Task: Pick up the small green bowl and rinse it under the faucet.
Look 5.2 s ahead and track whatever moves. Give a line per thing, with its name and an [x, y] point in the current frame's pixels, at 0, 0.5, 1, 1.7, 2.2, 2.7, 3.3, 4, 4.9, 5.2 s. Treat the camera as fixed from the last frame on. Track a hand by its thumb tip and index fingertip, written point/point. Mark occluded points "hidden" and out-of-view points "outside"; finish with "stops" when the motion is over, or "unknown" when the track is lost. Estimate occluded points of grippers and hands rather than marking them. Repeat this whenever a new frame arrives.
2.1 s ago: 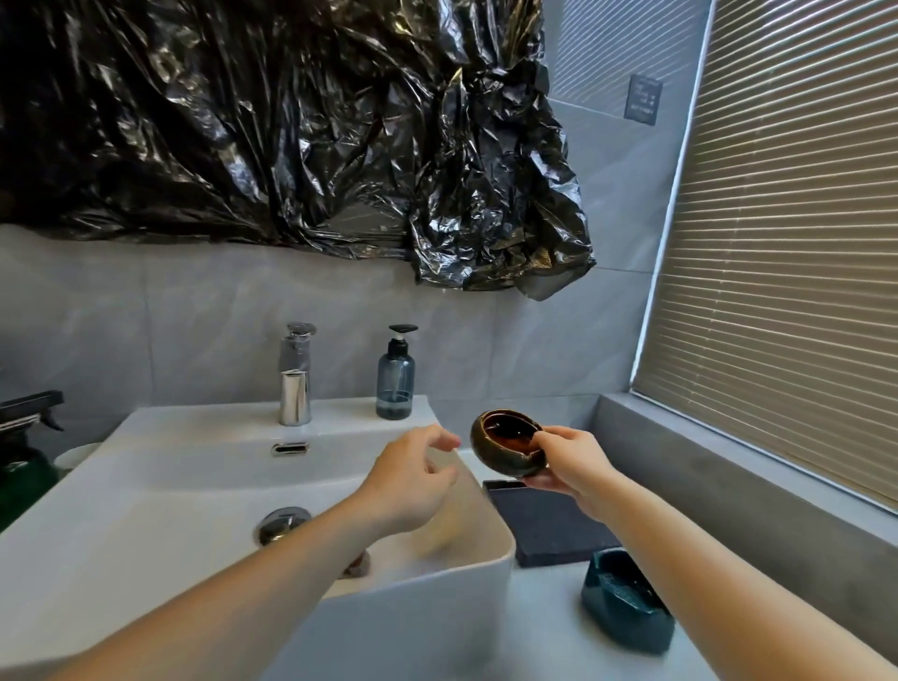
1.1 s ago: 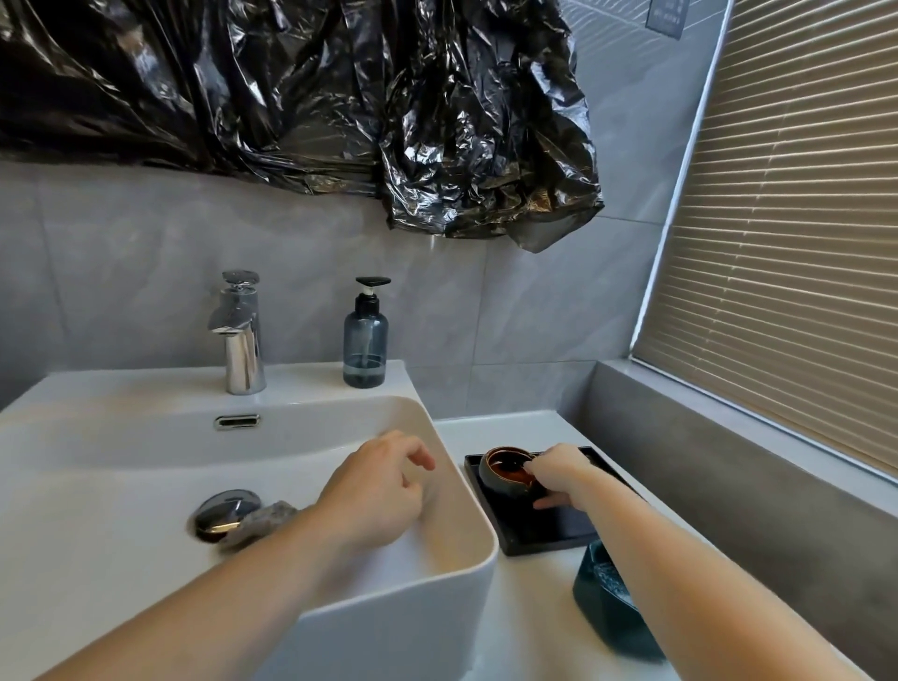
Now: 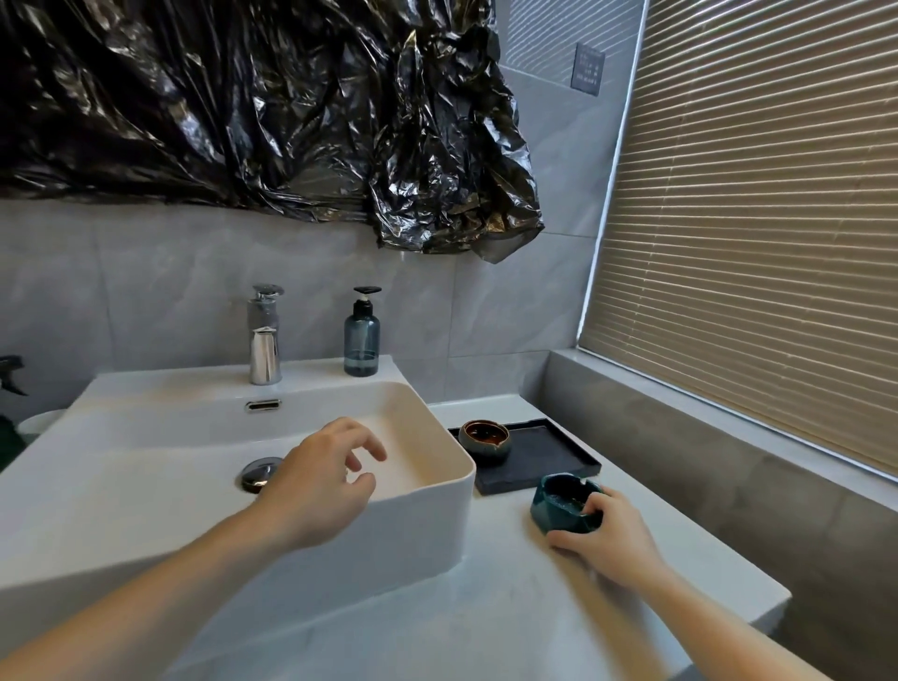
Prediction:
small green faceted bowl: [565, 507] [459, 397] [263, 435] [255, 413] [252, 401] [257, 405] [263, 397] [266, 402] stops
gray cloth: [308, 482] [308, 482] [308, 482] [308, 482] [308, 482] [308, 482] [308, 482] [308, 482] [306, 489] [336, 397]
left hand: [365, 469]/[382, 465] [288, 416]/[294, 412] [226, 409]/[259, 418] [229, 375]/[259, 391] [215, 370]/[246, 376] [223, 372]/[248, 378] [234, 368]/[257, 378] [237, 374]/[261, 383] stops
right hand: [548, 544]/[588, 533] [436, 433]/[477, 417] [246, 497]/[285, 452] [233, 423]/[268, 371] [291, 304]/[295, 290] [276, 286]/[274, 281] [274, 275]/[274, 273] [270, 270]/[272, 271] [293, 492]/[294, 471] [332, 381]/[332, 369]

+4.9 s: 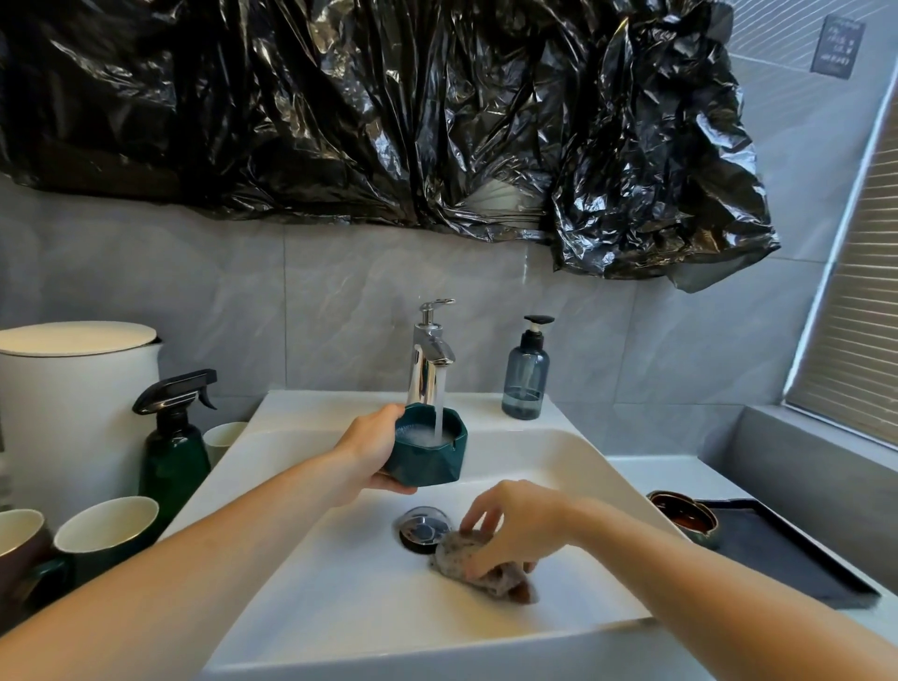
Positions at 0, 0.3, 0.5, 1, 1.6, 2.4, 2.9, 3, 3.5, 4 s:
small green faceted bowl: [425, 447] [426, 446] [427, 445] [443, 441] [440, 449] [436, 450] stops
gray cloth: [481, 564] [507, 445] [491, 393] [483, 402] stops
left hand: [404, 411]/[424, 422] [403, 411]/[423, 421] [404, 409]/[424, 420] [418, 408]/[439, 425] [408, 415]/[428, 436] [401, 413]/[421, 434] [408, 423]/[422, 404] [408, 423]/[422, 399] [407, 419]/[423, 400] [399, 423]/[411, 450]
right hand: [466, 566]/[459, 532] [503, 426]/[501, 410] [495, 388]/[490, 364] [466, 405]/[459, 412] [471, 417]/[459, 422] [470, 422]/[451, 424] [474, 435]/[457, 414] [475, 435]/[459, 412] [475, 439]/[459, 415] [467, 431]/[457, 423]

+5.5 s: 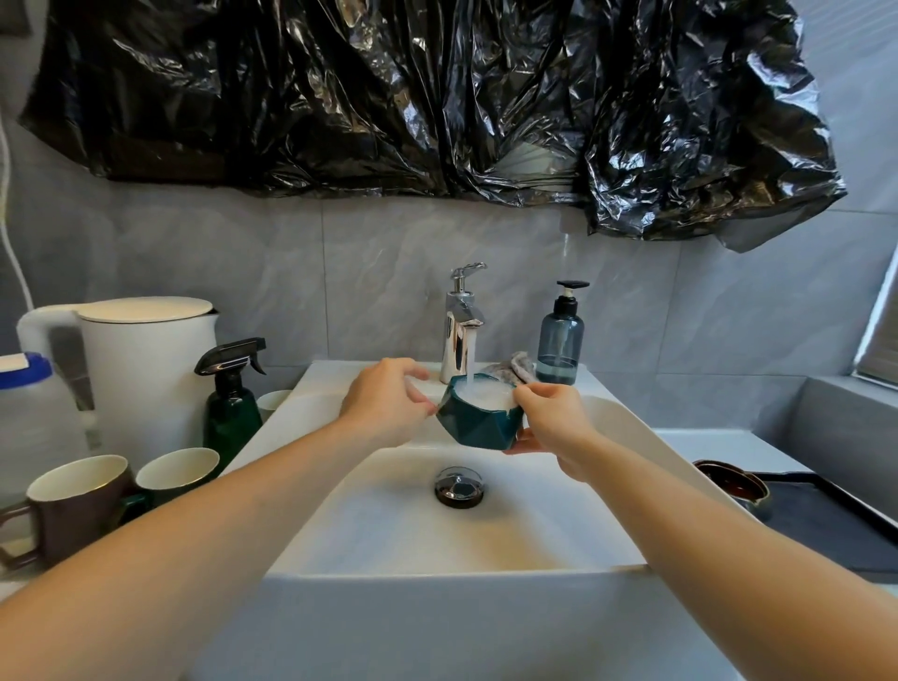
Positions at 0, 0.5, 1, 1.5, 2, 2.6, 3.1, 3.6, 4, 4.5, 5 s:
small green faceted bowl: [480, 413] [481, 416] [492, 408] [484, 407] [481, 406] [473, 411] [468, 418] [464, 420] [461, 416] [458, 416] [452, 407]
left hand: [433, 404]/[424, 374] [477, 439]/[456, 377] [507, 453]/[470, 376] [498, 452]/[474, 365] [480, 452]/[471, 362] [462, 450]/[467, 367] [464, 458]/[465, 372] [460, 464]/[454, 385] [460, 451]/[450, 394] [459, 450]/[444, 399] [457, 446]/[438, 382]
right hand: [513, 392]/[504, 392] [512, 395]/[505, 392] [522, 385]/[514, 387] [517, 393]/[503, 376] [509, 398]/[497, 372] [500, 413]/[493, 382] [496, 416]/[487, 381] [499, 397]/[489, 388] [495, 400]/[489, 393] [475, 422]/[483, 389] [485, 397]/[478, 385]

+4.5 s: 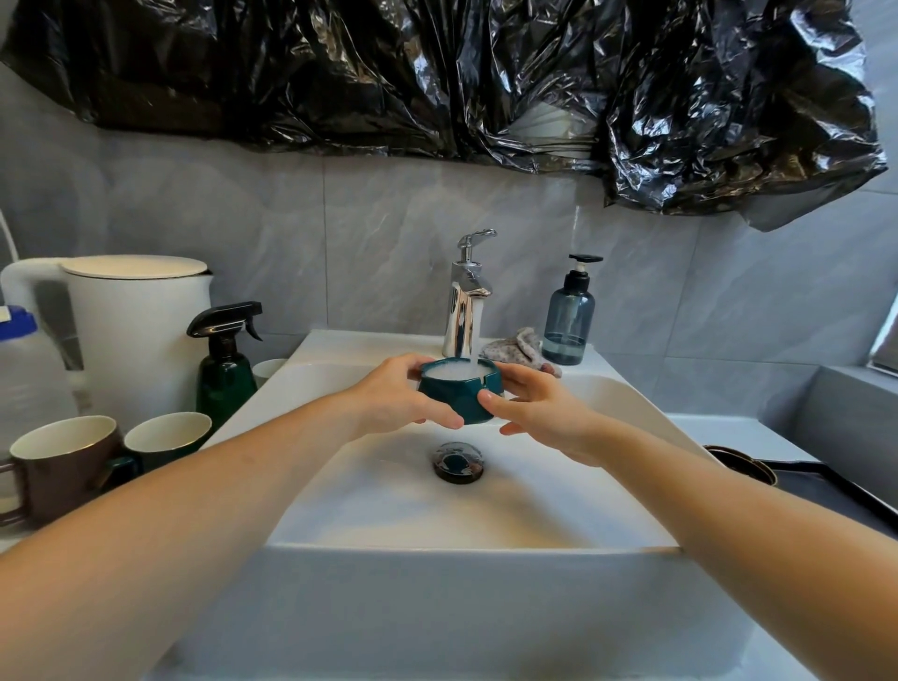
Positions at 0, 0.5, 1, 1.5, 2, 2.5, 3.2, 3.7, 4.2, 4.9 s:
small green faceted bowl: [460, 390] [454, 381] [450, 383] [447, 376] [458, 373] [465, 372] [461, 383] [459, 384] [462, 387] [472, 389]
left hand: [460, 424]/[446, 372] [458, 420]/[441, 355] [450, 425]/[439, 351] [456, 423]/[441, 337] [447, 415]/[455, 330] [452, 407]/[461, 328] [461, 423]/[457, 338] [469, 415]/[453, 357] [473, 415]/[450, 368] [477, 425]/[463, 360]
right hand: [478, 396]/[487, 364] [489, 371]/[482, 359] [485, 372]/[479, 359] [483, 375]/[477, 350] [488, 387]/[484, 353] [489, 397]/[487, 352] [497, 383]/[487, 360] [494, 357]/[481, 372] [496, 356]/[480, 372] [502, 376]/[486, 381]

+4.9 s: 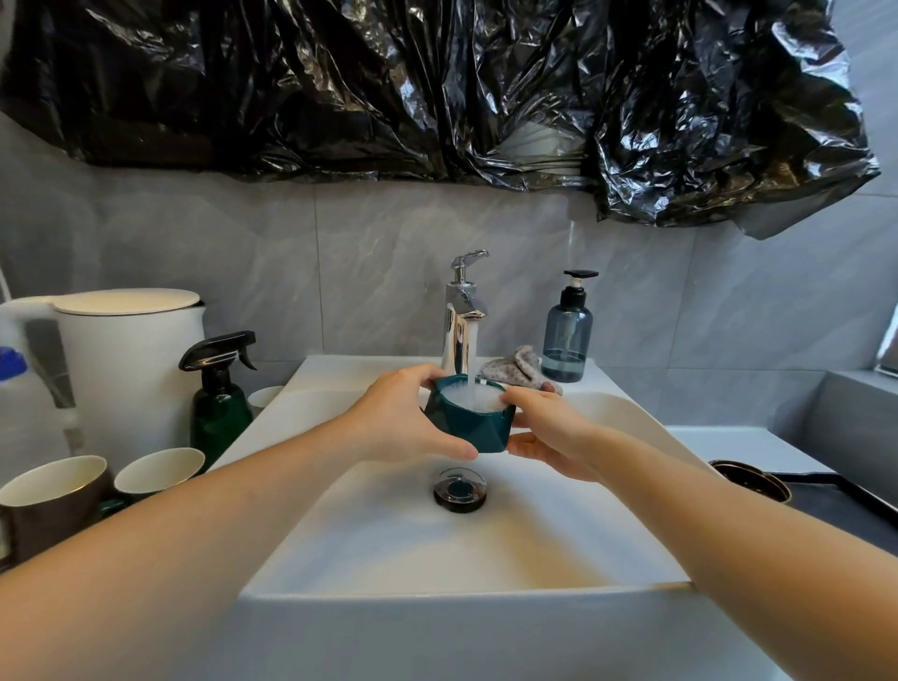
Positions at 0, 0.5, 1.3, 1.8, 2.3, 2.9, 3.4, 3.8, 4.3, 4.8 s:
left hand: [476, 451]/[460, 383] [440, 381]/[442, 413] [433, 391]/[451, 402] [440, 386]/[453, 375] [448, 393]/[457, 365] [452, 396]/[462, 370] [462, 410]/[460, 371] [445, 385]/[452, 377] [430, 379]/[437, 403] [424, 409]/[437, 427]
right hand: [501, 397]/[485, 403] [496, 396]/[476, 403] [494, 401]/[477, 397] [495, 403]/[477, 407] [490, 416]/[480, 391] [492, 427]/[479, 402] [491, 441]/[479, 397] [488, 420]/[475, 390] [488, 395]/[474, 393] [486, 379]/[476, 400]

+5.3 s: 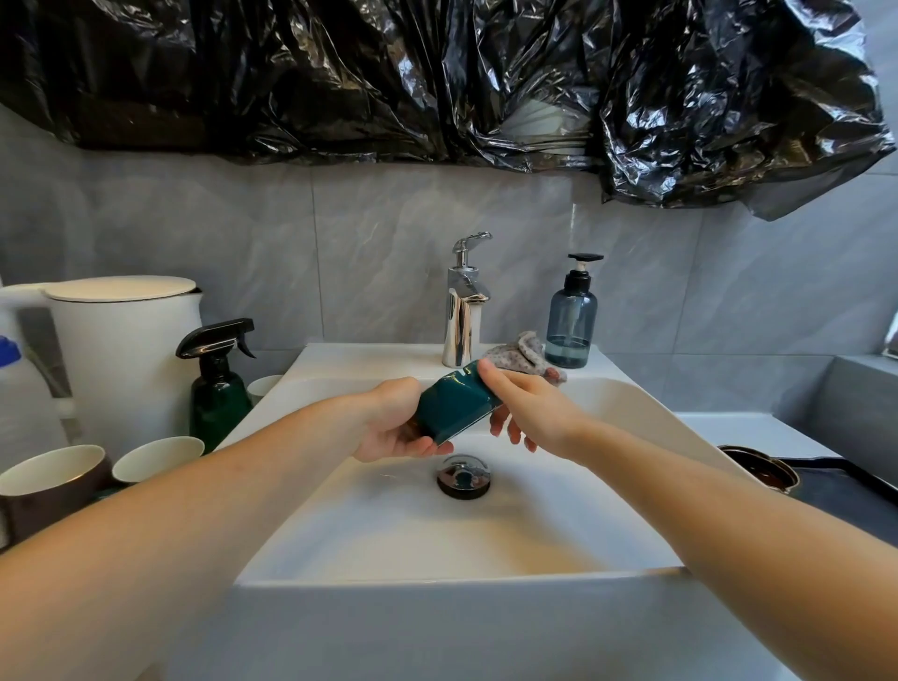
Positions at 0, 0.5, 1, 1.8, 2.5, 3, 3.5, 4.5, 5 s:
small green faceted bowl: [457, 402] [458, 415] [462, 401] [467, 394] [475, 404] [477, 409] [480, 418] [477, 422] [483, 427]
left hand: [427, 403]/[453, 419] [430, 398]/[449, 410] [443, 383]/[451, 391] [444, 396]/[445, 370] [459, 414]/[463, 394] [465, 429]/[470, 409] [472, 403]/[481, 417] [449, 394]/[464, 421] [455, 401]/[467, 437]
right hand: [482, 358]/[469, 392] [454, 431]/[467, 378] [464, 435]/[478, 363] [494, 399]/[489, 371] [506, 390]/[489, 349] [508, 385]/[489, 349] [500, 383]/[493, 380] [505, 393]/[496, 403] [503, 393]/[505, 404]

